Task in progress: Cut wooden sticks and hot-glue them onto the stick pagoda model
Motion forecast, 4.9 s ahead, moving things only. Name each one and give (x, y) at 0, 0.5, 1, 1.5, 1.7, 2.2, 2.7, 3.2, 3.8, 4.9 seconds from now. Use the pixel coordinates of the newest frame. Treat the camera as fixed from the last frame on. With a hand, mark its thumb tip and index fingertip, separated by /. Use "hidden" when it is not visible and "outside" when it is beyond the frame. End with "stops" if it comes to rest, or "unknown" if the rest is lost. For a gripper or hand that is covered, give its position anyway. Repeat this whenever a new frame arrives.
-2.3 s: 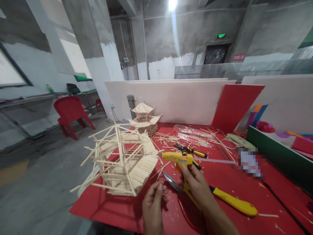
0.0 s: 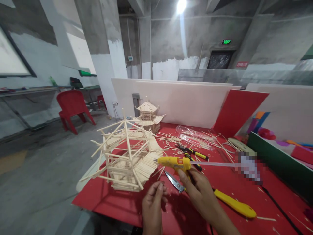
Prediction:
yellow hot glue gun: (175, 163) (172, 164) (177, 165) (176, 166) (175, 168) (176, 171) (177, 173) (179, 175) (180, 171) (174, 167)
left hand: (163, 185)/(162, 183) (161, 186)/(162, 185) (163, 186)/(163, 186) (164, 188)/(165, 188) (162, 188)/(163, 189) (161, 188)/(163, 188) (162, 188)/(163, 189) (162, 189)/(163, 190) (164, 189)/(166, 191) (164, 189)/(167, 192)
right hand: (181, 173)/(180, 180) (178, 174)/(178, 183) (182, 175)/(182, 183) (181, 176)/(181, 185) (180, 179)/(181, 188) (181, 182)/(182, 190) (183, 184)/(182, 191) (183, 184)/(183, 193) (184, 183)/(184, 192) (180, 178)/(180, 187)

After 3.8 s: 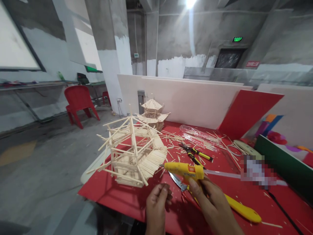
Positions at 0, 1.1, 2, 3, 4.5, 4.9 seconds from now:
yellow hot glue gun: (184, 170) (178, 165) (183, 167) (186, 166) (191, 165) (185, 156)
left hand: (167, 186)/(169, 189) (167, 186)/(169, 190) (166, 185)/(168, 188) (166, 186)/(168, 189) (168, 190)/(167, 200) (169, 188)/(166, 187)
right hand: (189, 181)/(188, 190) (184, 176)/(184, 186) (187, 176)/(189, 187) (191, 176)/(192, 187) (193, 174)/(192, 182) (188, 163)/(184, 169)

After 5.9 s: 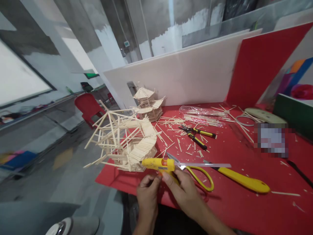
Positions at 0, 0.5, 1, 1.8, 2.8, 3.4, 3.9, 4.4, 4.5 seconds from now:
yellow hot glue gun: (159, 164) (165, 166) (160, 164) (160, 165) (164, 152) (153, 146) (183, 152) (164, 162) (169, 166)
left hand: (161, 175)/(158, 181) (161, 182)/(159, 185) (159, 182)/(162, 188) (151, 177)/(153, 191) (157, 180)/(162, 181) (161, 180)/(163, 184) (154, 176)/(157, 182) (151, 182)/(151, 180) (152, 181)/(151, 180)
right hand: (165, 174)/(163, 178) (169, 178)/(168, 180) (164, 176)/(167, 182) (163, 179)/(165, 173) (165, 163)/(168, 162) (154, 154)/(161, 160) (182, 159)/(188, 169) (166, 170)/(168, 174) (173, 176)/(172, 179)

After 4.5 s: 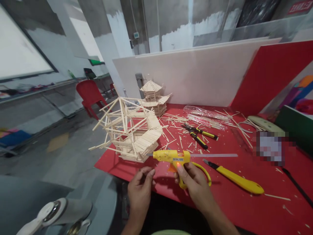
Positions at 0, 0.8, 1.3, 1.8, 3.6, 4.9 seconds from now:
yellow hot glue gun: (173, 157) (174, 138) (171, 138) (172, 136) (171, 140) (159, 160)
left hand: (153, 170)/(152, 170) (166, 164)/(166, 166) (163, 165)/(165, 167) (159, 170)/(160, 171) (157, 174)/(159, 181) (143, 174)/(145, 178)
right hand: (178, 165)/(175, 170) (175, 143)/(174, 145) (172, 144)/(172, 147) (172, 139)/(173, 144) (172, 144)/(172, 148) (161, 167)/(164, 172)

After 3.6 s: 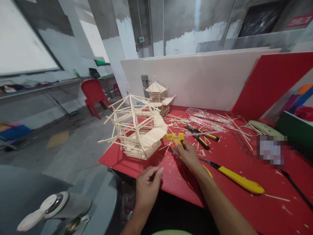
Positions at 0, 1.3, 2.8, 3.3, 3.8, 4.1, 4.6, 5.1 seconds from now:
yellow hot glue gun: (175, 138) (163, 157) (119, 166) (112, 169) (113, 175) (126, 151) (125, 152) (173, 148)
left hand: (161, 169)/(163, 176) (147, 169)/(149, 173) (119, 165)/(121, 165) unknown
right hand: (176, 142)/(175, 146) (165, 163)/(168, 169) (126, 174)/(124, 165) (122, 176)/(117, 169) (123, 183)/(119, 174) (125, 166)/(131, 165) (124, 166)/(133, 163) (168, 168)/(176, 164)

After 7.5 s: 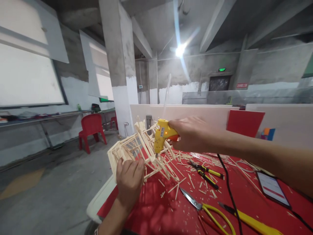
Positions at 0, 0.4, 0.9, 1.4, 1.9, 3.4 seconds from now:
yellow hot glue gun: (163, 134) (160, 137) (160, 137) (160, 138) (151, 125) (152, 143)
stick pagoda model with open roof frame: (141, 153) (139, 156) (138, 157) (138, 158) (137, 161) (137, 168)
left hand: (142, 165)/(145, 162) (143, 166)/(146, 162) (143, 167)/(146, 163) (142, 168)/(146, 163) (139, 162)/(142, 163) (139, 168)/(138, 164)
right hand: (174, 141)/(174, 136) (174, 141)/(171, 137) (174, 141)/(172, 138) (173, 140)/(170, 137) (169, 129)/(165, 125) (167, 153)/(163, 145)

